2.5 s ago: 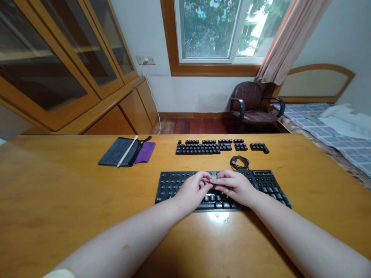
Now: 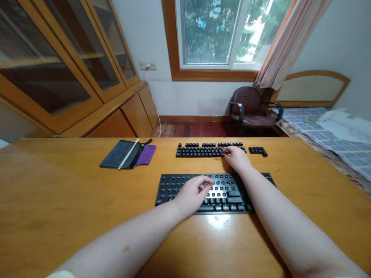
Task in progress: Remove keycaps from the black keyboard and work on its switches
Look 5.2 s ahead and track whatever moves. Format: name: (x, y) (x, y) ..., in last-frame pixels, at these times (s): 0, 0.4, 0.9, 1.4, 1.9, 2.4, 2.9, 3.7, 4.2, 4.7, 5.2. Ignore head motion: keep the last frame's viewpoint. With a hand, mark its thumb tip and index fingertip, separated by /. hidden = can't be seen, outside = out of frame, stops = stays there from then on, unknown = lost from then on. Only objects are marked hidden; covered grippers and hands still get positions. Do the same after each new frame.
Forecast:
black keyboard: (221, 193) (221, 193) (221, 193) (221, 193) (221, 193) (221, 193) (216, 191) (211, 195) stops
bronze metal tweezers: (226, 151) (226, 151) (247, 171) (231, 174) (231, 187) (230, 180) (230, 167) (224, 179) (224, 184) (228, 177) (222, 184)
left hand: (210, 186)/(213, 185) (210, 187)/(213, 185) (211, 187)/(213, 185) (210, 187)/(214, 185) (211, 187)/(214, 186) (210, 187)/(214, 186) (210, 194)/(213, 178) (213, 199)/(210, 185) stops
right hand: (224, 154)/(224, 154) (224, 155)/(223, 156) (238, 165)/(233, 176) (220, 180)/(226, 189) (220, 196)/(229, 197) (220, 193)/(227, 192) (226, 175)/(231, 183) (218, 188)/(219, 188) (219, 195)/(219, 197) (220, 186)/(221, 187) (216, 195)/(218, 195)

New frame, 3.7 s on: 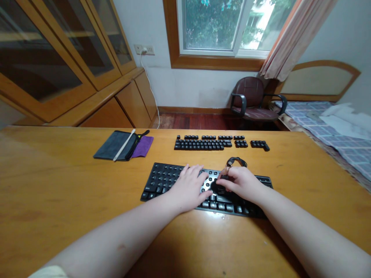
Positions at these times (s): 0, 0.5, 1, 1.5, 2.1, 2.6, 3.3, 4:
bronze metal tweezers: (224, 173) (223, 178) (228, 172) (222, 179) (226, 181) (227, 182) (235, 175) (226, 173)
left hand: (211, 193)/(208, 179) (212, 193)/(212, 172) (212, 193)/(212, 172) (211, 193)/(212, 172) (214, 199)/(222, 189) (214, 199)/(222, 189) (214, 198)/(224, 187) (213, 198)/(218, 189)
right hand: (217, 182)/(219, 182) (218, 190)/(218, 192) (220, 180)/(220, 181) (215, 189)/(217, 189) (218, 188)/(217, 189) (219, 188)/(219, 188) (222, 183)/(222, 186) (216, 186)/(217, 186)

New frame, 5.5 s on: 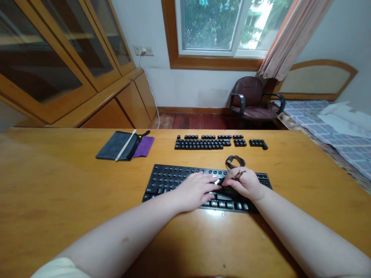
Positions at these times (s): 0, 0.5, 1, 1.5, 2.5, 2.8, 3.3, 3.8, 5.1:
bronze metal tweezers: (235, 177) (241, 167) (229, 180) (239, 145) (233, 146) stops
wide black keycap: (223, 183) (224, 178) (225, 183) (234, 149) (228, 151) (228, 152) (228, 151) (226, 147) (225, 147)
left hand: (215, 197)/(222, 188) (213, 193)/(219, 179) stops
right hand: (225, 183)/(224, 186) (234, 167)/(227, 172) (226, 190)/(225, 185) (235, 151)/(233, 151) (229, 150)/(230, 151) (229, 149)/(231, 152) (231, 151)/(230, 151) (229, 148)/(228, 148) (229, 145)/(230, 146)

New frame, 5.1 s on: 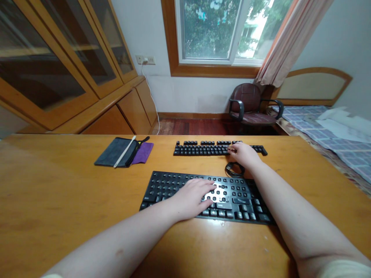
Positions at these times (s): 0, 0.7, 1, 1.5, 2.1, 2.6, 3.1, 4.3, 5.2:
bronze metal tweezers: (232, 149) (238, 142) (236, 142) (235, 144) (235, 144) (230, 146) (229, 147) (227, 147) (225, 147)
left hand: (213, 203)/(219, 188) (171, 148)/(170, 145) (171, 153)/(171, 151) (172, 153)/(171, 151) (171, 154)/(171, 151) (172, 154)/(171, 150) (173, 154)/(172, 149) (174, 154)/(173, 149) (176, 155)/(175, 146)
right hand: (229, 151)/(229, 152) (235, 141)/(232, 146) (234, 143)/(233, 147) (232, 144)/(234, 149) (232, 144)/(234, 149) (230, 149)/(226, 145) (229, 150)/(224, 146) stops

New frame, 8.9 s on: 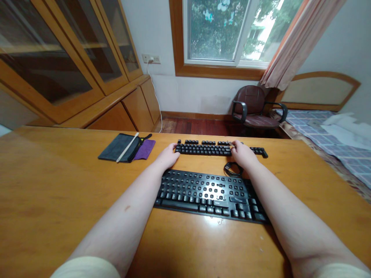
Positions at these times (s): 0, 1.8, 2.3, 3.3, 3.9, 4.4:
bronze metal tweezers: (232, 144) hidden (246, 141) (255, 136) (251, 139) (253, 135)

